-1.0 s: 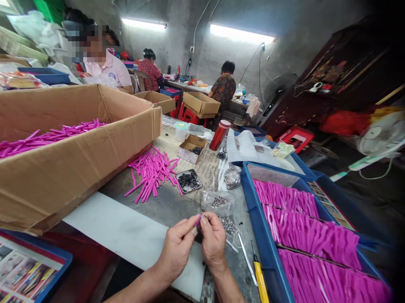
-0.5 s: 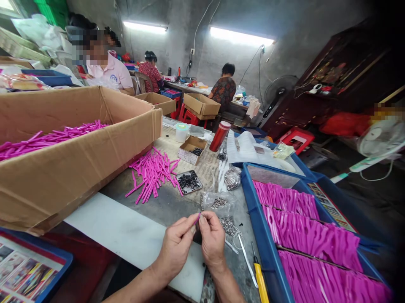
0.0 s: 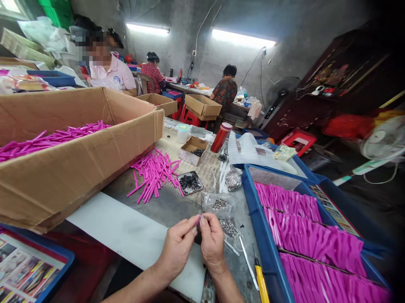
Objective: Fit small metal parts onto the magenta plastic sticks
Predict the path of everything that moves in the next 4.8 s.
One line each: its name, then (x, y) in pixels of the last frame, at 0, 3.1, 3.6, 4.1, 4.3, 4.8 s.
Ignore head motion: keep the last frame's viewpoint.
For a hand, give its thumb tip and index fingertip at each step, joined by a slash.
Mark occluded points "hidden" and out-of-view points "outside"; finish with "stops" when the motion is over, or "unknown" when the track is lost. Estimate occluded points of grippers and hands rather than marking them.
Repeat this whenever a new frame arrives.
magenta plastic stick: (198, 221) outside hidden hidden hidden hidden
magenta plastic stick: (135, 189) (135, 189) (135, 189) (135, 189) (140, 187) (150, 203)
left hand: (197, 228)/(203, 216) outside (26, 269)/(31, 264) (129, 195)/(133, 194) (135, 190)/(138, 191) (142, 207)/(145, 212)

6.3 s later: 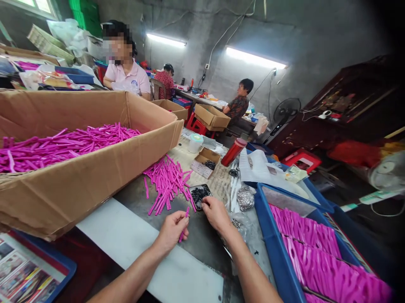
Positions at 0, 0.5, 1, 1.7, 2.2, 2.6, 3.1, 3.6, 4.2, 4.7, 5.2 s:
magenta plastic stick: (185, 223) (185, 223) (185, 222) (188, 216) (189, 218) (189, 218) (189, 217) stops
small black clip: hidden hidden (199, 203) (191, 208) (190, 211) (190, 211) hidden hidden hidden hidden hidden
right hand: (204, 204)/(200, 205) (201, 205)/(198, 208) (201, 204)/(200, 209) (192, 211)/(192, 213) (191, 211)/(192, 213) (192, 211)/(192, 213) (198, 212)/(197, 212) (236, 220)/(233, 218) (231, 227)/(229, 229) stops

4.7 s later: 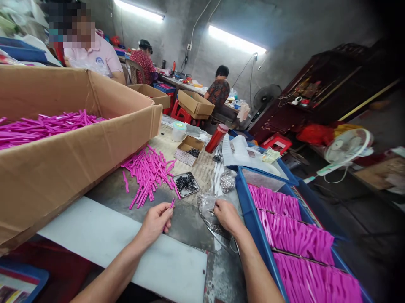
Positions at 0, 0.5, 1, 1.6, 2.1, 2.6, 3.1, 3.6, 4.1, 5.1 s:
magenta plastic stick: (172, 205) (171, 205) (171, 205) (172, 205) (171, 206) (172, 207) (175, 208) (182, 213) (196, 221) (196, 222)
left hand: (175, 209)/(173, 214) (175, 208)/(174, 213) (175, 209)/(174, 213) (175, 208)/(173, 215) (174, 209)/(173, 216) (175, 210)/(173, 217) (176, 213)/(177, 214) (182, 219)/(187, 208) (191, 230)/(200, 220) (193, 233)/(200, 221)
right hand: (217, 207)/(214, 210) (215, 209)/(213, 211) (217, 207)/(214, 210) (211, 214)/(211, 221) (196, 228)/(192, 229) (195, 230)/(191, 232) (195, 229)/(193, 230) (199, 221)/(198, 223) (202, 223)/(202, 227) (200, 224)/(197, 224)

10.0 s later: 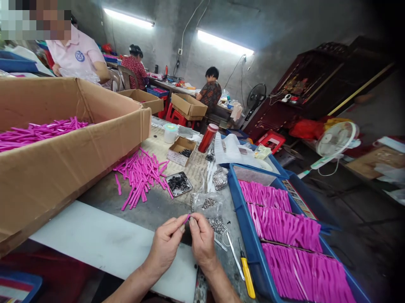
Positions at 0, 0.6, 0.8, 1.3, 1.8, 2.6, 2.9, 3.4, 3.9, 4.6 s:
magenta plastic stick: (188, 218) (186, 218) (184, 215) (180, 214) stops
left hand: (183, 227)/(190, 216) (183, 225)/(189, 215) (181, 222)/(186, 213) (177, 221)/(183, 212) stops
right hand: (192, 219)/(187, 221) (191, 219)/(189, 222) (203, 210)/(200, 213) (207, 203)/(204, 206) (206, 204)/(203, 206) (208, 201)/(205, 205) (209, 200)/(206, 204) (194, 222)/(191, 226) (197, 225)/(193, 226) (194, 228)/(191, 232)

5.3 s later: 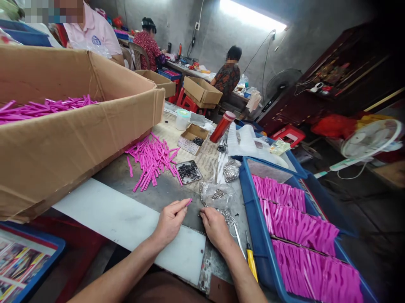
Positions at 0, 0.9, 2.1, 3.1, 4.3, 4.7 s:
magenta plastic stick: (189, 202) (189, 203) (202, 212) stops
left hand: (186, 208)/(192, 200) (186, 208)/(193, 200) (198, 219)/(206, 210) (200, 220)/(209, 210) stops
right hand: (203, 213)/(198, 215) (202, 217)/(197, 217) (210, 213)/(209, 215) (209, 212)/(205, 214) stops

